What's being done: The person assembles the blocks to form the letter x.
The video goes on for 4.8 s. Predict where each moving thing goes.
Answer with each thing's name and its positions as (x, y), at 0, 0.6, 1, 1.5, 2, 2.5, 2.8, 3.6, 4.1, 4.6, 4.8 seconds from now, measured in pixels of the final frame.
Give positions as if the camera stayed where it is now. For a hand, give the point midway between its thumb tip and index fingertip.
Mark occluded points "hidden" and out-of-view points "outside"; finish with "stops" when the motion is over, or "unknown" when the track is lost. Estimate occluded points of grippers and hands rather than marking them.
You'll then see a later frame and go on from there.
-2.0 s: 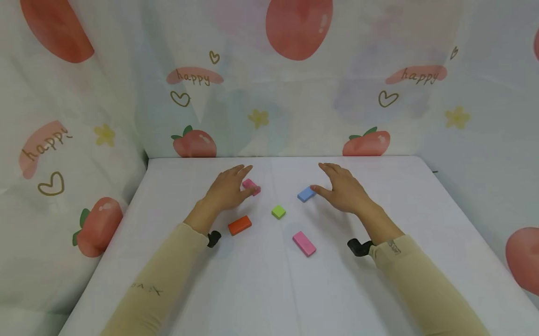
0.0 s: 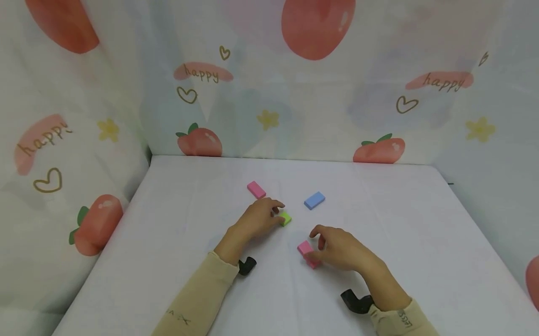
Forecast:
pink rectangular block: (308, 254) (307, 252) (307, 251) (306, 246) (305, 244) (303, 241) (301, 239) (298, 234) (295, 231) (293, 229) (292, 228)
right hand: (317, 246) (315, 253) (316, 250) (315, 246) (314, 244) (312, 241) (310, 239) (305, 235) (304, 232) (301, 229) (299, 229)

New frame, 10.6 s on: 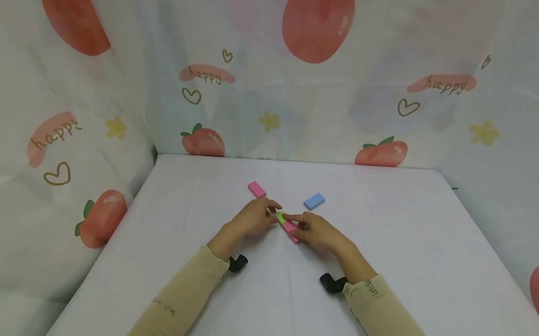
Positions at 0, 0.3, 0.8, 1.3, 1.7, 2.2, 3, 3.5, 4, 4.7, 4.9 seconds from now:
orange rectangular block: hidden hidden (246, 232) (245, 226) (244, 226) (248, 226) (255, 226) (261, 227) (265, 225) (270, 224) (271, 224)
left hand: (289, 214) (285, 213) (266, 220) (258, 227) (257, 227) (260, 227) (267, 227) (273, 226) (277, 225) (282, 223) (283, 224)

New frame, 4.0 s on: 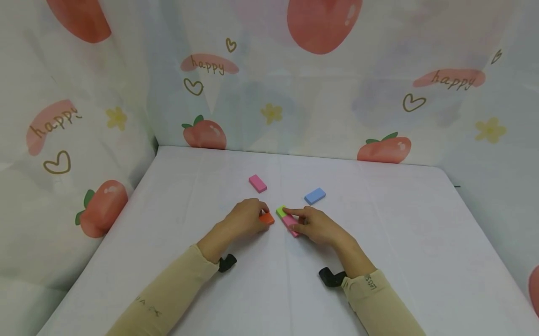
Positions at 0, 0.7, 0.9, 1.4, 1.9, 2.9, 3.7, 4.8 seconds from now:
left hand: (278, 219) (284, 218) (285, 218) (286, 218) (286, 218) (288, 209) (287, 214) (288, 214)

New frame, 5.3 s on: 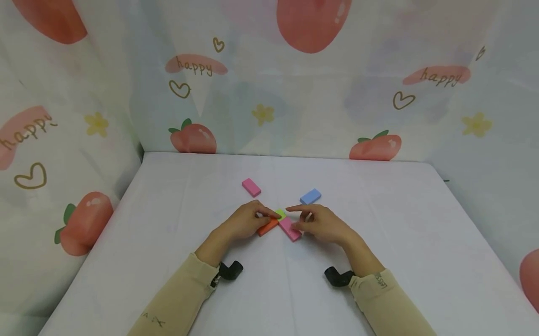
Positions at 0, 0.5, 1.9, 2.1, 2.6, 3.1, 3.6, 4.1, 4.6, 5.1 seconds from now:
light blue rectangular block: (311, 197) (311, 197) (310, 199) (309, 199) (309, 198) (306, 201) (302, 203) (296, 206) (293, 207) (291, 207)
right hand: (299, 218) (311, 209) (317, 197) (316, 197) (315, 199) (313, 202) (309, 204) (302, 208) (299, 209) (296, 209)

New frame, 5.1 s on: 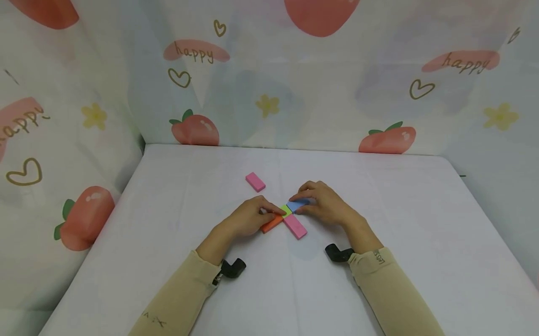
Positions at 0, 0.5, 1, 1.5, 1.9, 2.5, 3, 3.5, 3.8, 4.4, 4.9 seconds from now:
right hand: (302, 207) (302, 206) (303, 206) (302, 207) (304, 204) (306, 204) (308, 207) (305, 216) (301, 219) stops

